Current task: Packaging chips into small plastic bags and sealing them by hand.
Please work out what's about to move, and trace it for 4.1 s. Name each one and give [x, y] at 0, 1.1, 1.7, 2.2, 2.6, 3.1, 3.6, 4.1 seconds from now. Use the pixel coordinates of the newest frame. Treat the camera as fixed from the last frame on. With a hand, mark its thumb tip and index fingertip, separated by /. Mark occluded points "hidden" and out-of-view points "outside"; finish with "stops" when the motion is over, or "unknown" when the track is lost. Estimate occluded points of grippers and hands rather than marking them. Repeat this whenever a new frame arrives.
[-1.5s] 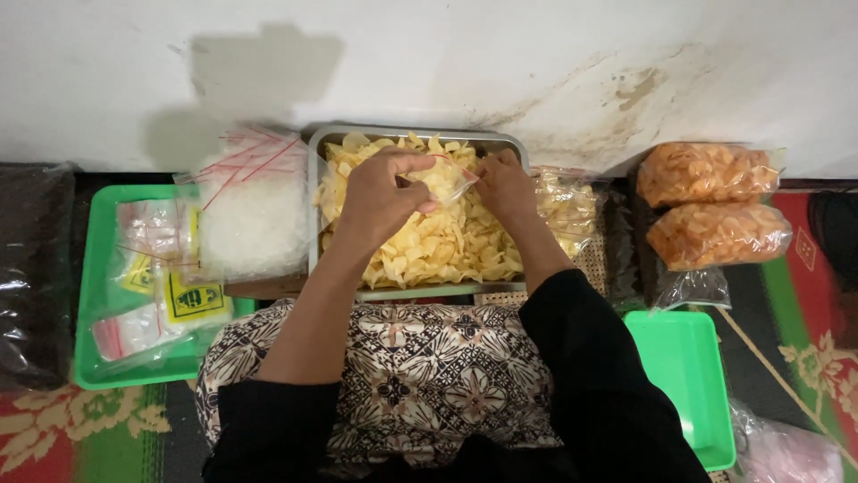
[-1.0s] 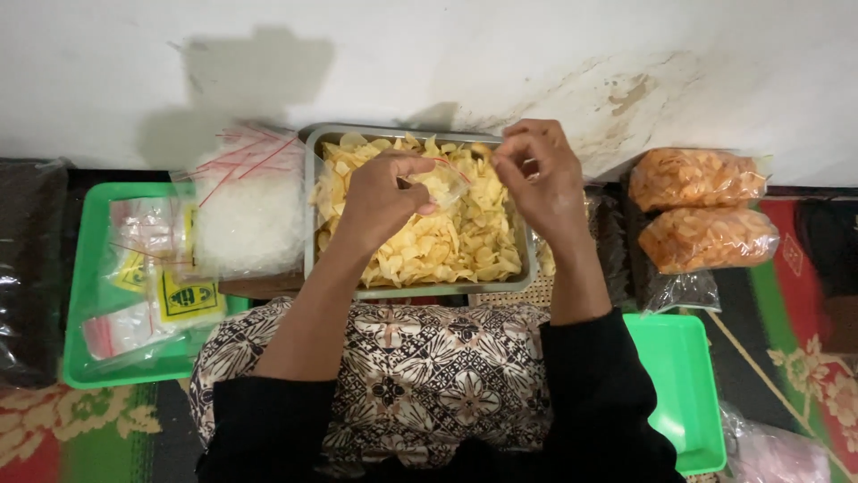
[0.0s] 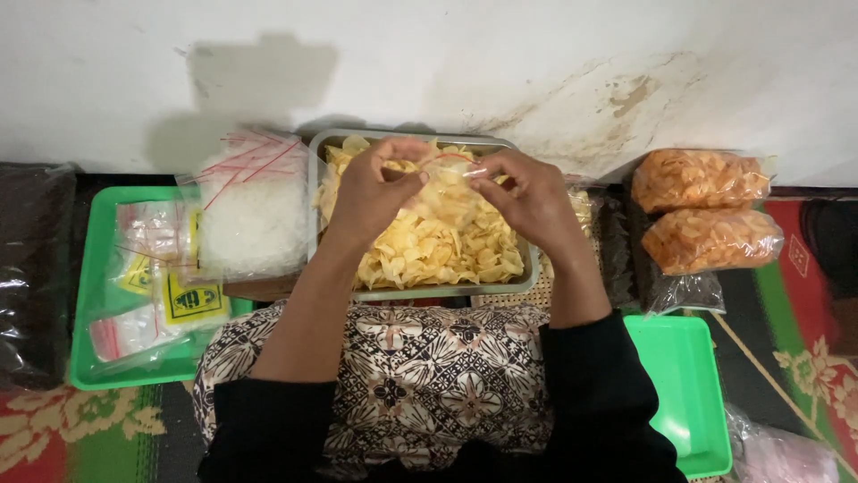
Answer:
small clear zip bag of chips: [444, 190] [459, 208] [464, 222] [448, 182] [450, 191] [445, 192] stops
left hand: [429, 177]/[424, 152] [451, 241]/[448, 194] [449, 256]/[456, 212] [443, 216]/[434, 178] [448, 184]/[452, 159] [430, 169]/[441, 160] [427, 164]/[431, 158] [427, 160]/[432, 158]
right hand: [477, 185]/[477, 178] [467, 199]/[467, 200] [479, 201]/[464, 176] [501, 176]/[502, 150] [492, 177]/[493, 154] [491, 172]/[490, 162] [482, 170]/[483, 168] [476, 167]/[476, 164]

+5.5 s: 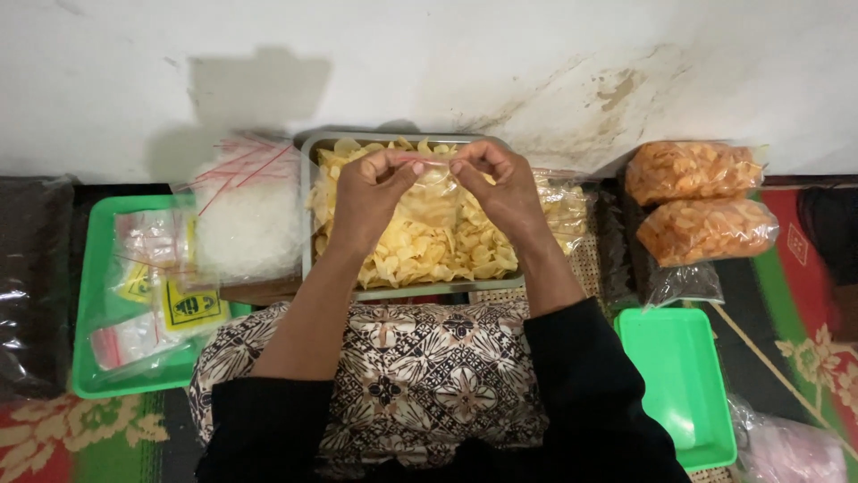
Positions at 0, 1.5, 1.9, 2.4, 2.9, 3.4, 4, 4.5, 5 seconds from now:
small clear zip bag of chips: [430, 190] [428, 199] [424, 200] [427, 191] [432, 198] [429, 200] [481, 183] [603, 225] [614, 251]
left hand: [421, 168]/[421, 161] [426, 178]/[426, 168] [422, 176]/[423, 168] [412, 171]/[419, 163] [425, 177]/[426, 170] [422, 180]/[427, 176] [425, 181]/[413, 147] [323, 176]/[330, 160] [284, 283]/[295, 258]
right hand: [454, 167]/[457, 162] [439, 181]/[440, 174] [436, 180]/[438, 179] [447, 176]/[443, 173] [444, 177]/[444, 175] [438, 180]/[442, 182] [512, 169]/[511, 161] [621, 219]/[623, 220] [632, 248]/[633, 248]

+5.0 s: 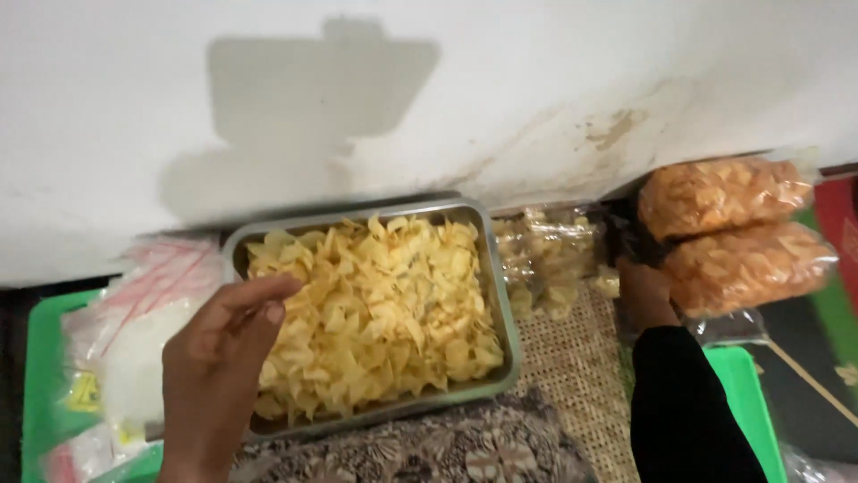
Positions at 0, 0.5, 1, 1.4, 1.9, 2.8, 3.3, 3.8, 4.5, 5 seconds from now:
small clear zip bag of chips: [607, 279] [602, 253] [604, 254] hidden hidden hidden hidden hidden hidden hidden
small clear zip bag with red strip: hidden hidden hidden hidden hidden [332, 123] [376, 221] [390, 244] [392, 186] [377, 185]
left hand: [278, 315]/[291, 291] [280, 319]/[288, 291] [278, 304]/[286, 274] [233, 232]/[231, 200] [222, 145]/[210, 111] [301, 127]/[352, 186] [362, 195]/[370, 182] [408, 222]/[402, 223] [407, 207]/[407, 206] [399, 213]/[402, 211]
right hand: [626, 277]/[626, 276] [622, 251]/[620, 247] [625, 260]/[622, 241] [629, 224]/[625, 214] [452, 162]/[443, 154] [404, 128]/[397, 122] [444, 200]/[424, 186] [411, 217]/[406, 209] [415, 213]/[419, 216] [403, 226]/[410, 202]

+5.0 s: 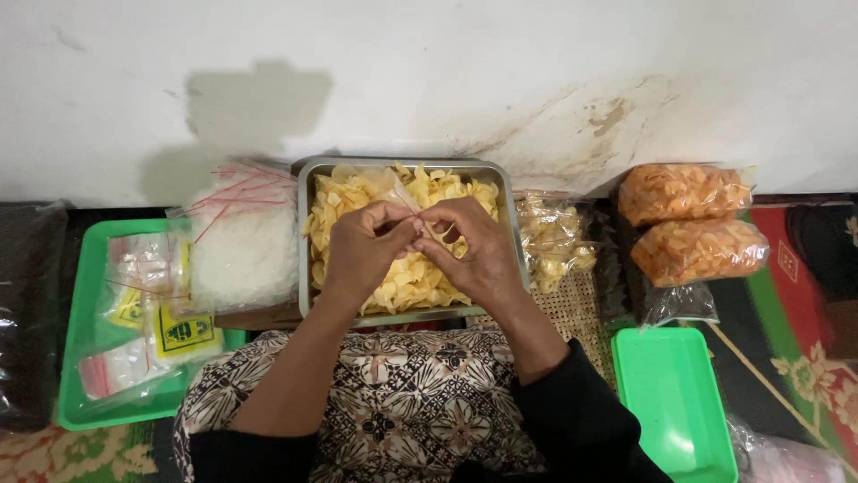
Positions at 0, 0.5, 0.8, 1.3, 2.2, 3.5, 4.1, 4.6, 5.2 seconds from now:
small clear zip bag with red strip: [391, 196] [392, 209] [402, 212] [395, 211] [411, 229] [411, 247] [424, 248] [419, 237] [422, 223]
left hand: [415, 224]/[417, 221] [426, 225]/[414, 236] [427, 234]/[419, 240] [422, 232]/[413, 243] [419, 237]/[408, 243] [396, 219]/[406, 206] [405, 242]/[404, 242] [416, 227]/[410, 233] [413, 229]/[428, 211]
right hand: [419, 238]/[426, 214] [425, 239]/[423, 237] [436, 230]/[425, 231] [435, 237]/[427, 235] [439, 231]/[438, 222] [436, 239]/[429, 242] [455, 234]/[438, 239] [442, 243]/[430, 239] [442, 238]/[417, 233]

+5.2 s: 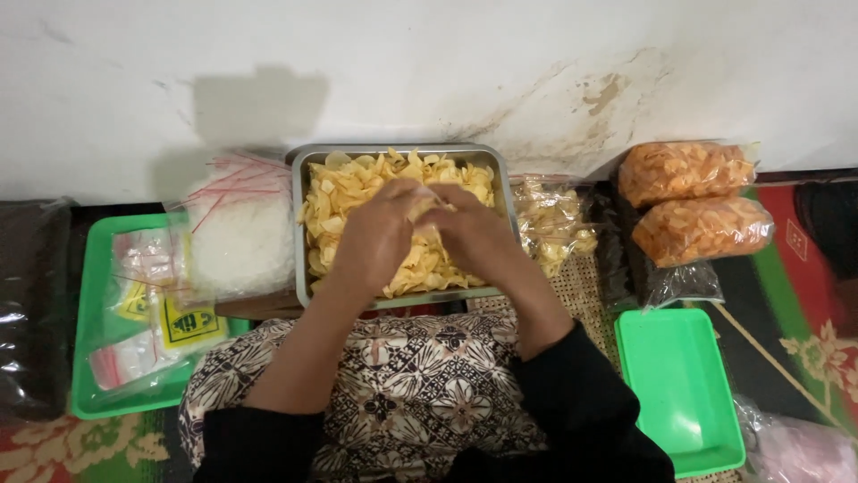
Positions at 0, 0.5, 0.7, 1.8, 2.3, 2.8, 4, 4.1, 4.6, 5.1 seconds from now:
small clear zip bag with red strip: [421, 209] [409, 191] [408, 193] [427, 220] [425, 227] [423, 205] [424, 204] [425, 204] [421, 210] [420, 214]
pinch of yellow chips: hidden hidden hidden hidden hidden hidden [471, 190] [473, 186] [430, 199] [420, 207]
left hand: [412, 216]/[427, 198] [387, 181]/[395, 166] [386, 197]/[402, 178] [412, 223]/[416, 208] [413, 229]/[419, 211] [409, 218]/[417, 196] [402, 214]/[412, 194] [403, 213]/[412, 196] [398, 210]/[406, 192] [405, 213]/[410, 190]
right hand: [442, 224]/[417, 220] [421, 256]/[415, 232] [421, 249]/[418, 233] [445, 211]/[428, 191] [445, 218]/[428, 212] [508, 186]/[501, 176] [480, 196]/[478, 178] [484, 194]/[481, 171] [450, 202]/[453, 185] [441, 212]/[434, 203]

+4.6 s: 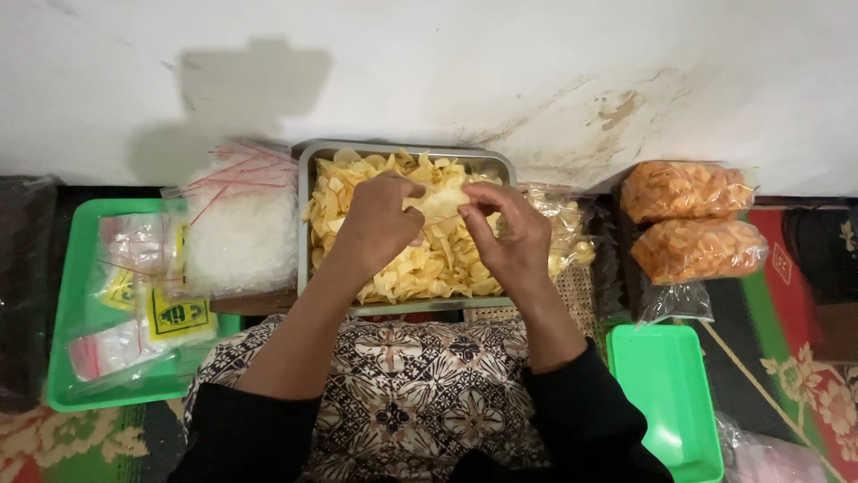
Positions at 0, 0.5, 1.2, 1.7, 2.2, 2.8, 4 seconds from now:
left hand: [412, 211]/[419, 193] [418, 214]/[422, 191] [423, 221]/[439, 198] [414, 222]/[427, 198] [418, 222]/[430, 200] [417, 223]/[432, 201] [415, 215]/[425, 190]
right hand: [465, 205]/[469, 188] [454, 214]/[449, 206] [475, 229]/[442, 224] [527, 186]/[507, 176] [486, 215]/[486, 198] [482, 184]/[491, 177] [484, 208]/[488, 202]

